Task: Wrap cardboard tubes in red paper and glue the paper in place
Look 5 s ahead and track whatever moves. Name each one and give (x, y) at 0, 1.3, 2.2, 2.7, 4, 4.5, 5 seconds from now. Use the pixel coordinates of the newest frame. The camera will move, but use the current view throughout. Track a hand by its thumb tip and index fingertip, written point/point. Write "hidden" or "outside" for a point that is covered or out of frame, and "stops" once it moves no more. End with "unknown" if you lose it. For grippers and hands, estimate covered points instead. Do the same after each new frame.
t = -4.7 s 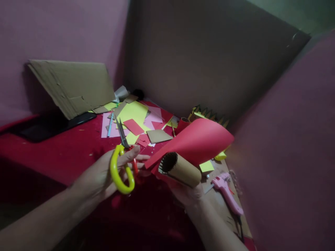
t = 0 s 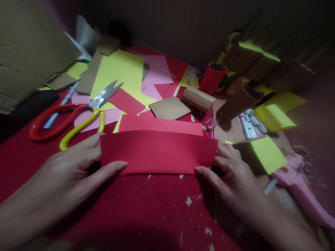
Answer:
left hand: (119, 163)/(89, 179) (124, 157)/(103, 171) (155, 196)/(165, 169) (171, 225)/(180, 171) (175, 223)/(182, 171) (179, 228)/(178, 172) (181, 231)/(178, 172)
right hand: (199, 162)/(201, 172) (194, 158)/(203, 165) (198, 167)/(178, 158) (196, 177)/(179, 159) (193, 149)/(192, 141) (203, 157)/(196, 118) (204, 158)/(199, 119)

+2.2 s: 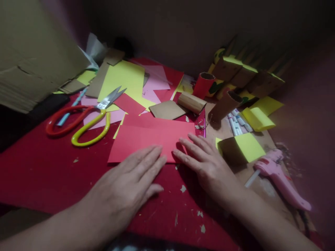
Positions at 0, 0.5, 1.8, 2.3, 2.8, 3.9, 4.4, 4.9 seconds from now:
left hand: (153, 182)/(162, 160) (167, 212)/(175, 161) (171, 208)/(177, 163) (174, 210)/(173, 164) (176, 213)/(173, 164) (170, 198)/(173, 165) unknown
right hand: (191, 160)/(174, 152) (190, 168)/(174, 154) (187, 146)/(186, 138) (196, 153)/(190, 119) (197, 153)/(192, 119) (183, 172)/(175, 158) (172, 178)/(168, 162) (180, 193)/(179, 166)

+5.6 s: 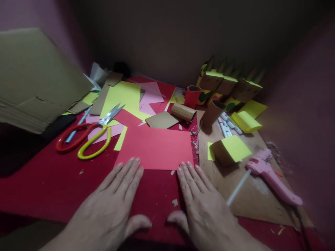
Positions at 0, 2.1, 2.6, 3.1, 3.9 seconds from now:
red paper sheet: (156, 149) (147, 131) (148, 137) (148, 137) (147, 140)
left hand: (149, 218)/(141, 173) (116, 143)/(112, 146) (116, 148)/(113, 145) (120, 154)/(112, 149) (118, 150)/(111, 148)
right hand: (163, 214)/(178, 172) (200, 166)/(203, 134) (199, 159)/(203, 144) (199, 156)/(203, 147) (204, 152)/(202, 140)

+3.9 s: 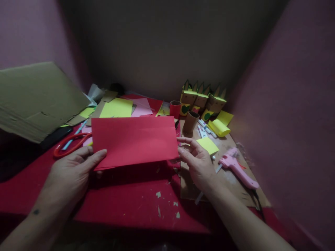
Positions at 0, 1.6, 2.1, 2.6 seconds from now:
red paper sheet: (135, 142) (141, 152) (140, 143) (139, 162)
left hand: (112, 150)/(106, 150) (116, 160)/(111, 144) unknown
right hand: (178, 148)/(179, 141) (176, 157)/(180, 136) (192, 142)/(173, 152) (179, 159)/(184, 128)

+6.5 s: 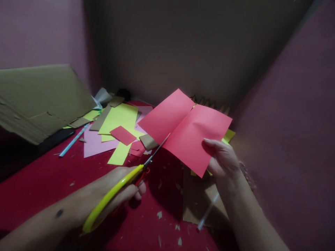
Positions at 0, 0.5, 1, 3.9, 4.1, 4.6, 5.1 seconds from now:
red paper sheet: (182, 128) (183, 126) (183, 128) (173, 140) (172, 140) (170, 142) (173, 146)
red and yellow scissors: hidden hidden (133, 178) hidden (136, 187) stops
right hand: (203, 140)/(209, 131) (204, 140)/(208, 130) (203, 142)/(206, 132) (197, 152)/(192, 134) (197, 153)/(192, 135) (195, 156)/(190, 138) (194, 159)/(190, 141)

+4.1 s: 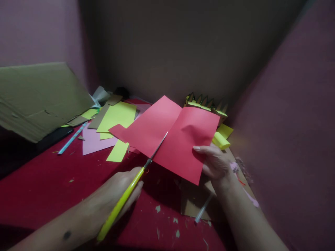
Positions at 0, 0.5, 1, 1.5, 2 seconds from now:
red paper sheet: (169, 136) (167, 138) (170, 142) (167, 145) (168, 146)
left hand: (142, 181)/(135, 190) (142, 183)/(135, 193) (145, 181)/(136, 187) (143, 177)/(136, 194) (147, 184)/(138, 201)
right hand: (194, 148)/(189, 131) (192, 151)/(187, 134) (191, 154)/(187, 137) (189, 157)/(185, 140) (188, 157)/(183, 139)

